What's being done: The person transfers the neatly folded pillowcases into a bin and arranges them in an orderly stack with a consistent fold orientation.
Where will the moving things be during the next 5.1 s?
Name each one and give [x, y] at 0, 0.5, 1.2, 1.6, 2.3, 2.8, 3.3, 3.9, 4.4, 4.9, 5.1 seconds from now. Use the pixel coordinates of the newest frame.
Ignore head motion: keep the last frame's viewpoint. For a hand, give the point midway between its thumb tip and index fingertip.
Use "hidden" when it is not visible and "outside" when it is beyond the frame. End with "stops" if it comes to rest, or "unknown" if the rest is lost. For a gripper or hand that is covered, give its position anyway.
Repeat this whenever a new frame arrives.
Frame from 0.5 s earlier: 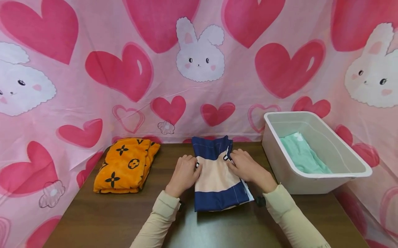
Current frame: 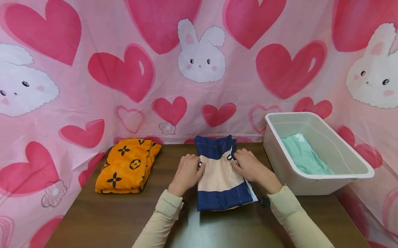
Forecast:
navy and beige folded pillowcase: [220, 172] [223, 171] [227, 170] [229, 169] [234, 168] [236, 167] [238, 165] [240, 166] [242, 165] stops
left hand: [201, 167] [206, 166] [210, 165] [212, 163] [217, 163] [220, 161] [221, 158] [223, 160] [225, 159] stops
right hand: [232, 163] [235, 161] [238, 160] [241, 157] [245, 157] [249, 156] [251, 154] [253, 155] [256, 154] [258, 153] [260, 154]

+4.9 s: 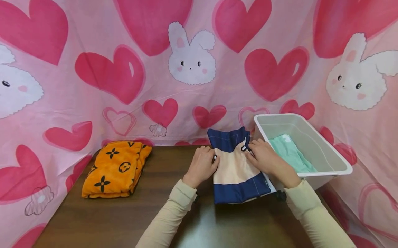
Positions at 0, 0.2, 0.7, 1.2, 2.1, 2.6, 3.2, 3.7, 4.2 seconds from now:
navy and beige folded pillowcase: [233, 165] [234, 165] [235, 164] [241, 161] [249, 155] [252, 154] [260, 150] [266, 148] [272, 146]
left hand: [217, 159] [217, 159] [218, 157] [221, 154] [229, 149] [232, 148] [239, 146] [245, 143] [250, 140]
right hand: [247, 153] [249, 154] [251, 153] [257, 149] [268, 145] [271, 143] [279, 139] [285, 137] [289, 134]

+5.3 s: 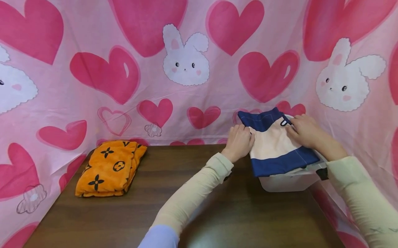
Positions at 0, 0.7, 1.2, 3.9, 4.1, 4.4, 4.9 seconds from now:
navy and beige folded pillowcase: [273, 142] [280, 141] [283, 141] [282, 157] stops
left hand: [251, 136] [259, 134] [261, 135] [259, 139] [249, 138] [227, 144] [197, 157]
right hand: [290, 129] [297, 129] [302, 128] unknown

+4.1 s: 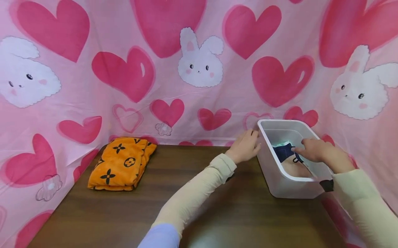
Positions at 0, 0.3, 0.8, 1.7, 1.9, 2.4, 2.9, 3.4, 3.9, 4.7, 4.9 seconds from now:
orange patterned folded pillowcase: [121, 164] [121, 164] [121, 164] [121, 164] [121, 164] [121, 164] [121, 164] [122, 163] [125, 165] [128, 167] [130, 168]
left hand: [259, 141] [237, 146] [207, 158] [174, 167] [165, 168] [134, 159] [113, 157] [102, 156] [106, 161] [107, 166] [110, 169]
right hand: [301, 149] [291, 148] [257, 152] [201, 170] [192, 170] [174, 169] [154, 171] [144, 173] [142, 174] [144, 170] [145, 173]

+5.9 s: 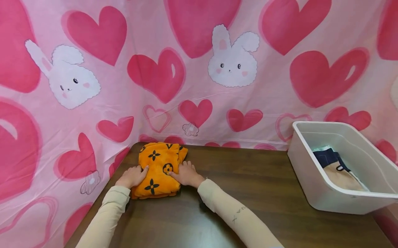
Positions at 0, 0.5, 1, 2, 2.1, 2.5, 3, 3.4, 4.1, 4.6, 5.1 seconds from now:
orange patterned folded pillowcase: [159, 170] [159, 170] [161, 174] [165, 174] [166, 174] [170, 172] [176, 168] [183, 167] [194, 166] [202, 165] [206, 164]
left hand: [143, 170] [143, 171] [145, 174] [149, 175] [150, 174] [155, 172] [160, 169] [166, 166] [177, 166] [184, 164] [188, 163]
right hand: [173, 174] [172, 179] [175, 180] [179, 177] [180, 176] [184, 173] [190, 170] [196, 169] [207, 168] [214, 167] [218, 167]

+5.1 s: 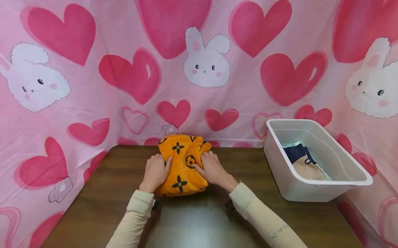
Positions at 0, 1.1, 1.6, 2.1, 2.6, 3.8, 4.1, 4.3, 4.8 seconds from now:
orange patterned folded pillowcase: [183, 164] [189, 164] [194, 163] [199, 163] [203, 162] [211, 160] [213, 159] [214, 159] [218, 157]
left hand: [167, 163] [173, 161] [178, 159] [182, 159] [187, 158] [194, 157] [196, 156] [198, 155] [202, 153]
right hand: [197, 166] [204, 166] [209, 166] [213, 165] [218, 163] [225, 159] [227, 158] [228, 157] [232, 154]

